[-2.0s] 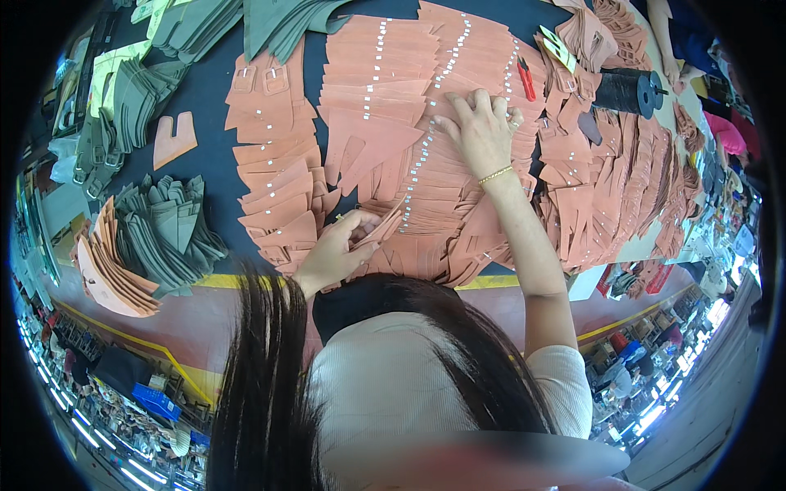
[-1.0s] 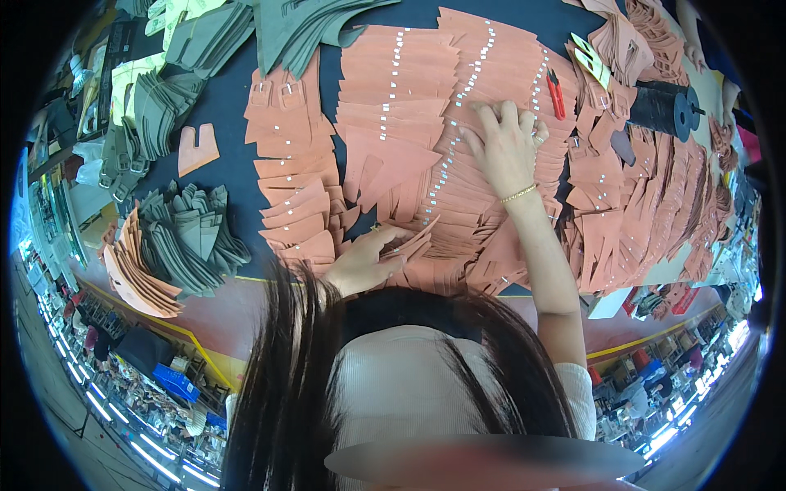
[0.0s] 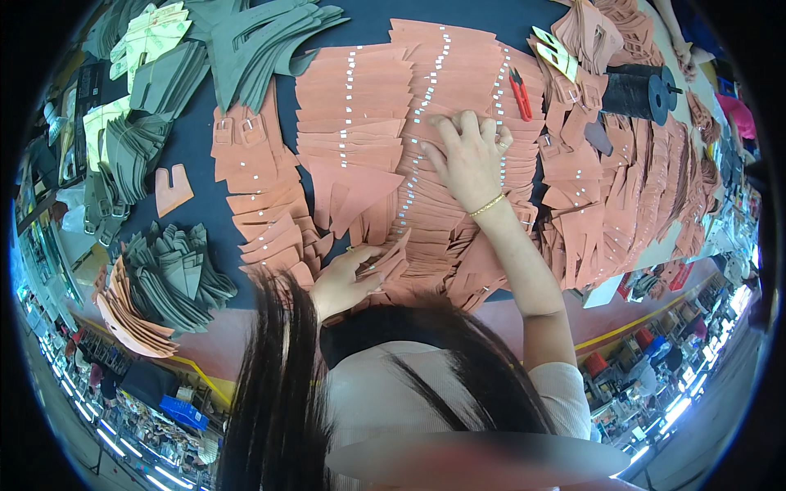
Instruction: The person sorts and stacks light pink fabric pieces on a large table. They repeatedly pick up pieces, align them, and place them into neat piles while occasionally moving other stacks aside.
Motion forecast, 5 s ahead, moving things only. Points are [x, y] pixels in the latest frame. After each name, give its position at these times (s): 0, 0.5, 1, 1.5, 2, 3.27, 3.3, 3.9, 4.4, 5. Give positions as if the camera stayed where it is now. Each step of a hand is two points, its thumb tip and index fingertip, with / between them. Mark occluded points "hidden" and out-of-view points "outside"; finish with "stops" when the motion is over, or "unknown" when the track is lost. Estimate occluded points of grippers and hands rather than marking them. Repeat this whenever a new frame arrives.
pink fabric pieces with buckles: [389, 259] [389, 252] [384, 250] [383, 249] [385, 251] [390, 185] [389, 184] [416, 165] [509, 275] [560, 197]
large pink slotted fabric piece: hidden hidden hidden hidden hidden [441, 135] [444, 135] [535, 280] [499, 293] [564, 198]
left hand: [380, 276]/[378, 253] [380, 272]/[378, 250] [368, 261]/[369, 240] [367, 257]/[366, 236] [371, 257]/[371, 238] [421, 158]/[422, 116] [421, 158]/[422, 113] [416, 149]/[415, 156] [506, 278]/[503, 249] [562, 182]/[557, 166]
right hand: [430, 146]/[433, 121] [432, 144]/[433, 121] [435, 145]/[437, 123] [434, 138]/[438, 118] [467, 105]/[470, 94] [459, 115]/[467, 108] [464, 111]/[472, 104] [580, 267]/[584, 246] [538, 269]/[549, 259] [599, 318]/[600, 313]

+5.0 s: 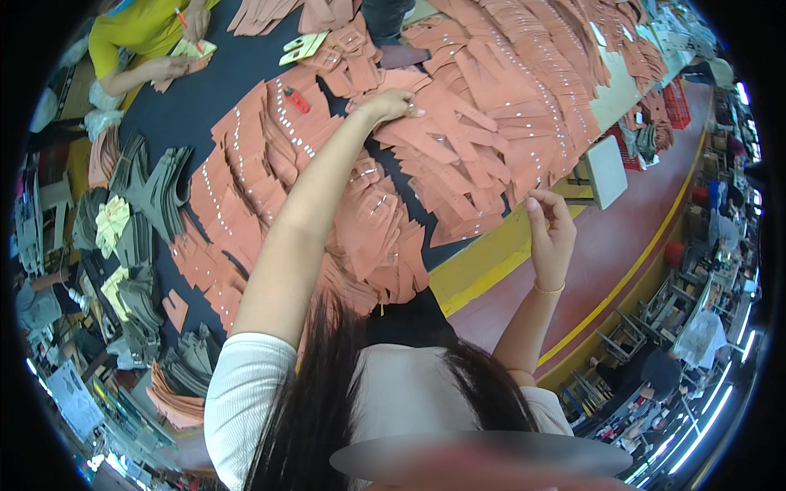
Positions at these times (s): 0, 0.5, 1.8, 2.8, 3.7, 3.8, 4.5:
pink fabric pieces with buckles: [432, 129] [416, 116] hidden hidden hidden hidden hidden
large pink slotted fabric piece: [440, 126] [423, 105] [423, 105] [423, 105] hidden hidden hidden
pink fabric pieces with buckles: hidden hidden [341, 230] [370, 216] [377, 208] [377, 208] [379, 216]
left hand: [422, 116]/[412, 109] [383, 112]/[359, 92] [239, 336]/[240, 332] [263, 339]/[262, 336] [283, 345]/[283, 341] [286, 345]/[285, 341] [297, 331]/[294, 328]
right hand: [529, 199]/[530, 193] [438, 210]/[440, 198] [362, 291]/[354, 272] [364, 199]/[343, 179] [375, 187]/[358, 184] [375, 188]/[358, 184] [379, 195]/[367, 192]

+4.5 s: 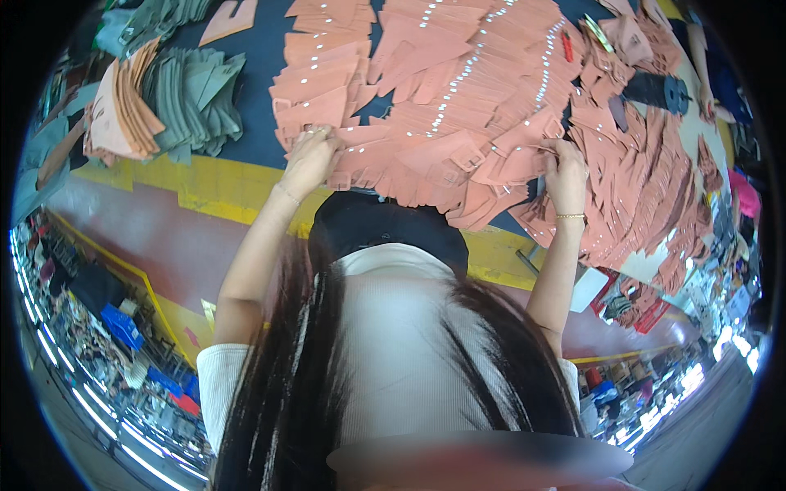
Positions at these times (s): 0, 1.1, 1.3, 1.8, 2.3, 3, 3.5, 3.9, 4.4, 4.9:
pink fabric pieces with buckles: [521, 160] [443, 143] [439, 146] [417, 133] [426, 93] [440, 83] [490, 65] [492, 65] [498, 15] [581, 143]
large pink slotted fabric piece: hidden hidden hidden hidden hidden [503, 46] [501, 47] [507, 31] [597, 37] [550, 180]
left hand: [339, 154]/[338, 148] [423, 149]/[411, 141] [435, 162]/[418, 150] [414, 141]/[398, 133] [405, 121]/[394, 110] [420, 104]/[418, 94] [490, 61]/[499, 58] [482, 58]/[493, 55] [495, 17]/[484, 12] [553, 157]/[539, 155]
right hand: [549, 155]/[546, 143] [464, 140]/[453, 132] [460, 134]/[451, 125] [469, 87]/[474, 75] [484, 68]/[491, 55] [516, 41]/[522, 40] [501, 41]/[503, 44] [517, 32]/[521, 37] [641, 104]/[647, 96] [564, 164]/[570, 156]

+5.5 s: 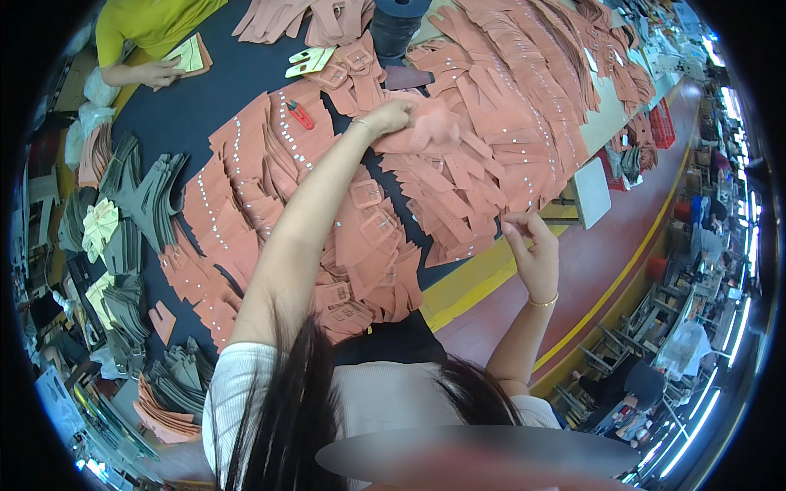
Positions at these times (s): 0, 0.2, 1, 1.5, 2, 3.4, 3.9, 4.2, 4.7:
pink fabric pieces with buckles: [427, 130] [417, 128] [397, 143] hidden hidden hidden hidden hidden hidden
large pink slotted fabric piece: [435, 133] [429, 131] [411, 130] [411, 130] [411, 130] hidden hidden hidden hidden
pink fabric pieces with buckles: hidden hidden [357, 227] [357, 227] [359, 227] [361, 230] [363, 233] [364, 229] [363, 213]
left hand: [413, 120]/[427, 113] [407, 122]/[412, 114] [231, 264]/[227, 247] [227, 358]/[226, 346] [230, 358]/[230, 349] [238, 347]/[233, 331] [237, 343]/[229, 330] [264, 345]/[258, 336] [283, 345]/[277, 344]
right hand: [506, 227]/[510, 219] [503, 220]/[506, 212] [373, 224]/[365, 199] [361, 216]/[350, 167] [363, 213]/[349, 168] [367, 206]/[358, 169] [368, 207]/[358, 170] [368, 204]/[359, 170] [397, 196]/[398, 179]

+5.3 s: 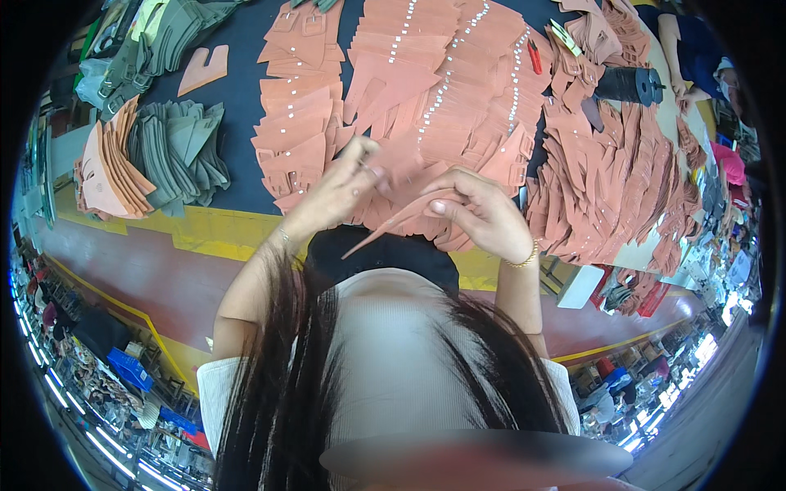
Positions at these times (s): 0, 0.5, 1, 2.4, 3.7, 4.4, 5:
pink fabric pieces with buckles: [405, 215] [417, 169] [419, 133] [464, 110] [502, 161] [576, 151] [578, 162]
large pink slotted fabric piece: hidden hidden hidden [479, 66] [497, 179] [579, 155] [585, 163]
left hand: [375, 166]/[375, 158] [410, 189]/[411, 166] [412, 156]/[414, 132] [451, 95]/[455, 92] [513, 132]/[498, 146] [579, 142]/[574, 133] [579, 157]/[580, 142]
right hand: [440, 203]/[432, 193] [429, 170]/[423, 160] [432, 132]/[429, 125] [473, 75]/[482, 71] [524, 150]/[529, 145] [586, 234]/[586, 231] [545, 205]/[548, 198]

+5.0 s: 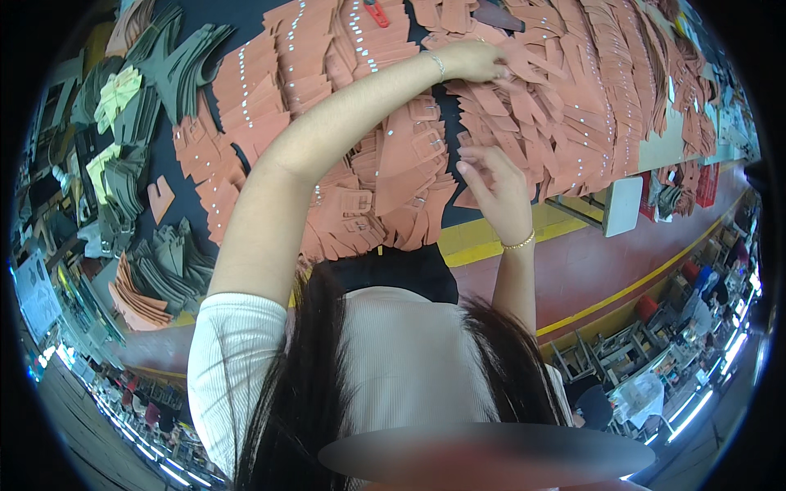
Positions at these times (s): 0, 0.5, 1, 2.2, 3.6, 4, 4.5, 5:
pink fabric pieces with buckles: [506, 83] [436, 67] hidden hidden hidden hidden hidden hidden
large pink slotted fabric piece: [516, 80] [443, 70] hidden hidden hidden hidden hidden hidden
pink fabric pieces with buckles: [409, 160] [409, 160] [425, 133] [290, 251] [276, 183] [277, 181] [274, 185] [272, 187]
left hand: [506, 76]/[504, 57] [335, 72]/[336, 43] [213, 231]/[214, 220] [283, 246]/[295, 210] [264, 205]/[275, 182] stops
right hand: [464, 167]/[466, 155] [418, 125]/[414, 95] [438, 108]/[433, 71] [305, 231]/[306, 216] [345, 135]/[342, 119] [344, 126]/[343, 107] [342, 121]/[342, 102] [342, 114]/[336, 81]

